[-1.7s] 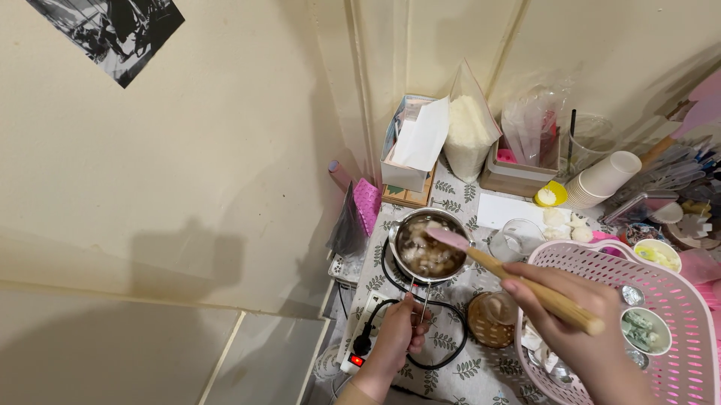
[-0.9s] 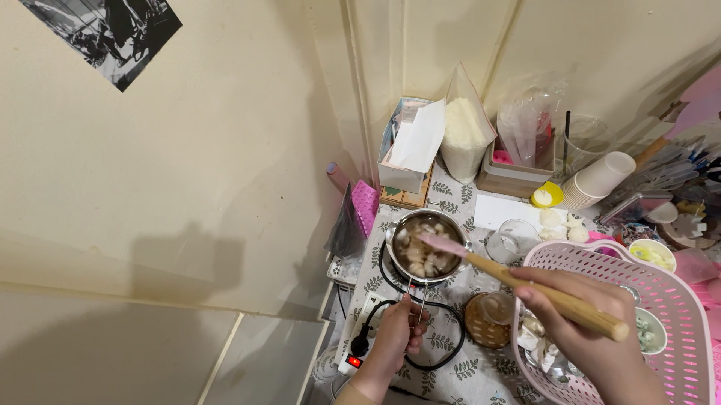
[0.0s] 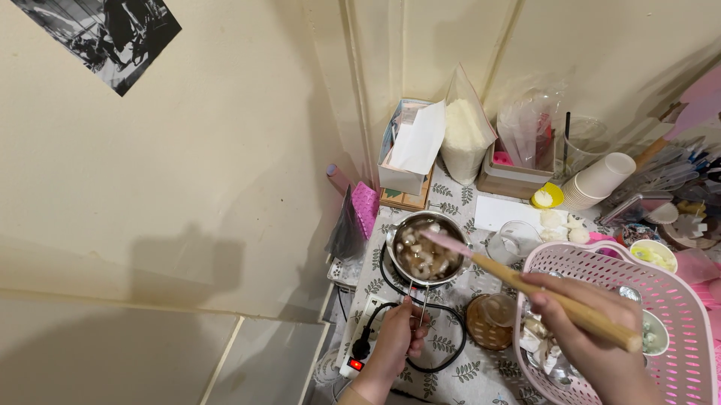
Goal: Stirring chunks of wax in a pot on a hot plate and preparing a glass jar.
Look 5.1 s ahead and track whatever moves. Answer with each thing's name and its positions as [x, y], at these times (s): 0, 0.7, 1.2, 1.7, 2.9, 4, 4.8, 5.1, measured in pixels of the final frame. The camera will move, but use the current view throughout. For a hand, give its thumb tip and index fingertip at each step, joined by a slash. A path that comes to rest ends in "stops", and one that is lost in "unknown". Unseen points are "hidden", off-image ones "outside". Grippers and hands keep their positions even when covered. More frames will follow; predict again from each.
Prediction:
pink silicone spatula with wooden handle: [518, 281] [490, 291] [482, 265] [507, 285] [490, 264] [473, 266] [476, 262] [480, 283]
right hand: [534, 296]/[527, 279] [499, 302]/[496, 287] [485, 276]/[487, 263] [516, 296]/[514, 281] [492, 273]/[495, 261] [477, 273]/[478, 262] [476, 275]/[478, 261] [484, 297]/[484, 281]

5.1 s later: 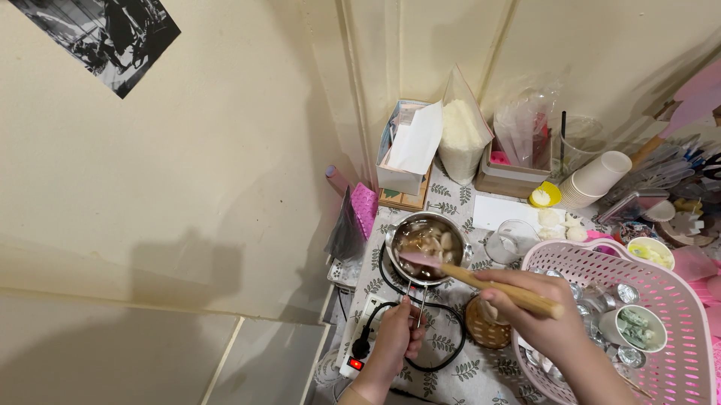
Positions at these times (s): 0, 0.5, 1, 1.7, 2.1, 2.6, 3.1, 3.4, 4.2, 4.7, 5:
pink silicone spatula with wooden handle: [478, 281] [488, 257] [485, 286] [466, 271] [503, 291] [473, 266] [506, 287] [493, 264] [511, 263] [470, 262] [492, 277]
right hand: [482, 295]/[482, 279] [488, 270]/[490, 254] [494, 296]/[494, 281] [466, 284]/[469, 270] [512, 294]/[509, 283] [475, 273]/[477, 261] [511, 286]/[509, 281] [494, 274]/[495, 260] [524, 264]/[517, 255] [474, 265]/[473, 259] [496, 277]/[494, 273]

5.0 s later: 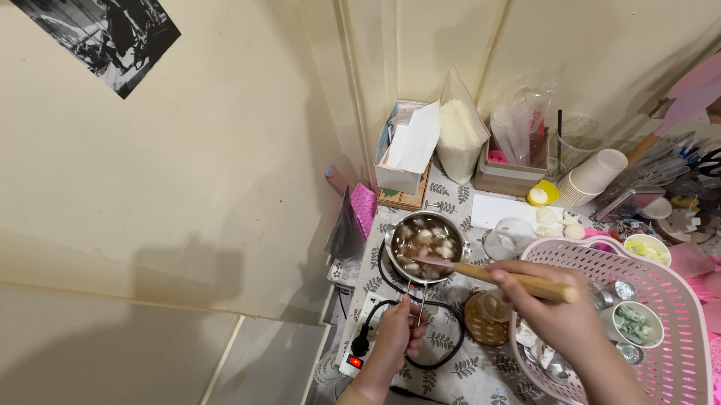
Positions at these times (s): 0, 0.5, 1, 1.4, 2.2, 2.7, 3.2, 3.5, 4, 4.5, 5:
pink silicone spatula with wooden handle: [491, 276] [480, 260] [497, 283] [491, 256] [519, 275] [480, 277] [516, 284] [531, 285] [545, 293] [572, 290] [621, 309]
left hand: [405, 295]/[421, 320] [406, 296]/[422, 321] [406, 297]/[423, 321] [406, 296]/[423, 322] [407, 299]/[424, 325] [404, 299]/[421, 325] [404, 299]/[421, 325] [404, 302]/[424, 326] [404, 300]/[424, 321] [439, 343]/[416, 329] [522, 355]/[499, 317]
right hand: [495, 276]/[494, 272] [479, 267]/[480, 258] [507, 283]/[500, 275] [495, 264]/[494, 253] [529, 280]/[521, 268] [482, 287]/[484, 275] [539, 294]/[532, 280] [596, 290]/[560, 289] [621, 304]/[578, 300] [679, 311]/[617, 303] [674, 366]/[658, 334]

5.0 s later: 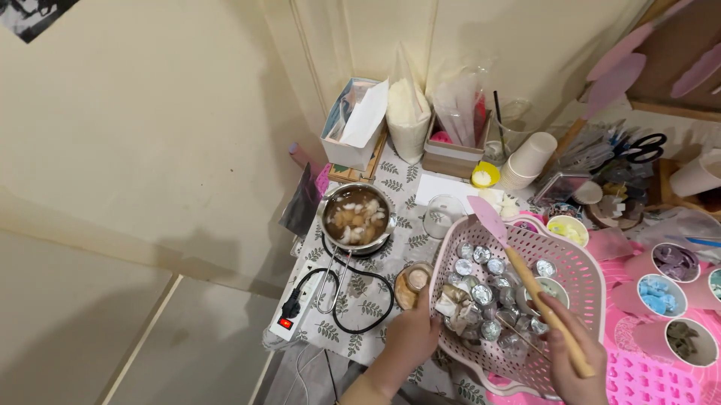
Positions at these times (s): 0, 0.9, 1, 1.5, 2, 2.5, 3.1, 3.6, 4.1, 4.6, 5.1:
pink silicone spatula with wooden handle: [526, 277] [496, 267] stops
small frosted glass jar: [418, 279] [418, 279] [418, 277] [419, 275] [425, 288] [430, 283] [361, 239] [327, 226] [345, 218] [401, 239] [408, 248]
white paper tissue: [366, 114] [366, 114] [366, 114] [366, 114] [366, 114] [366, 114] [366, 114] [366, 113] [416, 96] [439, 217] [442, 233]
left hand: [436, 318]/[422, 283] [422, 311]/[420, 293] [418, 301]/[410, 276] [425, 287]/[418, 259] [438, 304]/[415, 258] [438, 298]/[432, 260] [379, 252]/[352, 211] [340, 235]/[318, 198] [361, 231]/[338, 188] [431, 256]/[416, 207] [424, 266]/[414, 216]
right hand: [555, 325]/[550, 298] [521, 356]/[516, 305] [516, 356]/[515, 308] [517, 344]/[522, 312] [471, 319]/[478, 284] [442, 317]/[449, 268] [387, 158]/[368, 130] [376, 138]/[368, 134] [462, 99]/[478, 121] [414, 261]/[411, 244] [430, 280]/[431, 240]

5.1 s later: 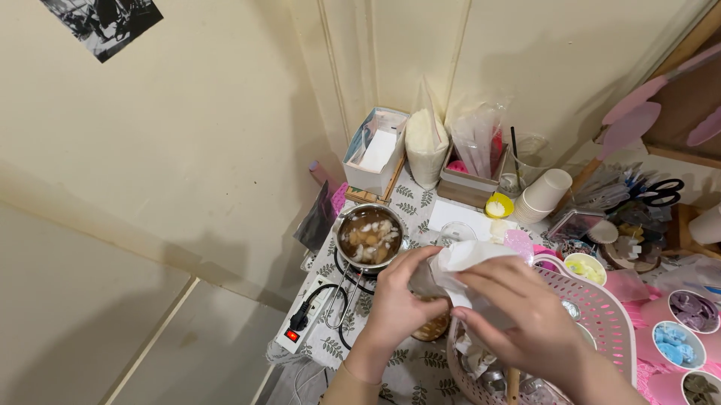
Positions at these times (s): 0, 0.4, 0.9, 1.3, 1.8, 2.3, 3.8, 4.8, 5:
small frosted glass jar: [431, 281] [450, 301] [453, 312] [472, 323] [462, 314] [479, 321] [488, 321] [494, 333] [496, 342]
white paper tissue: [471, 270] [480, 302] [465, 326] [475, 335] [483, 322] [479, 338] [487, 324] [496, 333] [501, 345]
left hand: [447, 301]/[440, 250] [462, 319]/[457, 267] [435, 290]/[436, 260] [445, 289]/[452, 254] [433, 278]/[442, 251] [447, 282]/[471, 292] [473, 309]/[467, 282] [486, 329]/[473, 301] [486, 328]/[478, 314]
right hand: [457, 317]/[459, 276] [462, 366]/[452, 306] [528, 314]/[444, 306] [516, 360]/[474, 313] [495, 373]/[478, 312] [498, 388]/[472, 327] [497, 360]/[491, 329] [509, 363]/[495, 330] [499, 378]/[489, 340]

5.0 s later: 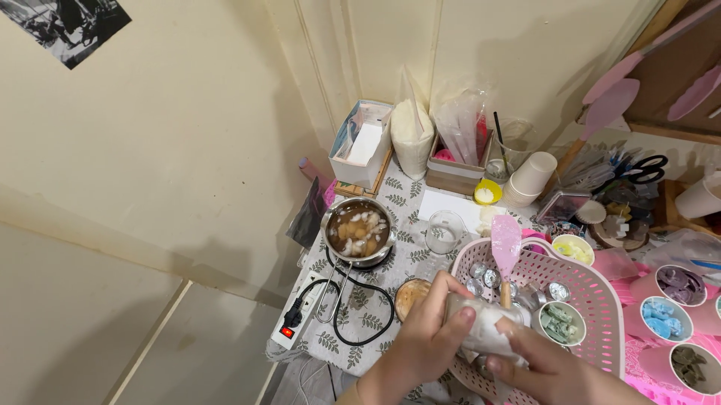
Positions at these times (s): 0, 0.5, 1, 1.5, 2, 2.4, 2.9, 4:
small frosted glass jar: [482, 325] [475, 339] [460, 323] [444, 331] [464, 336] [467, 339] [477, 335] [490, 334]
white paper tissue: [491, 328] [508, 314] [520, 286] [540, 318] [551, 287] [525, 304] [575, 296] [509, 346]
left hand: [472, 312]/[465, 299] [466, 299]/[470, 341] [438, 287]/[454, 309] [416, 281]/[473, 267] [429, 290]/[486, 303] [425, 289]/[494, 303] [434, 296]/[493, 284] [481, 344]/[465, 295]
right hand: [490, 361]/[481, 324] [497, 371]/[483, 346] [535, 325]/[545, 302] [605, 325]/[561, 313] [568, 295]/[586, 275] [571, 331]/[546, 314] [587, 330]/[614, 304] [531, 347]/[511, 324]

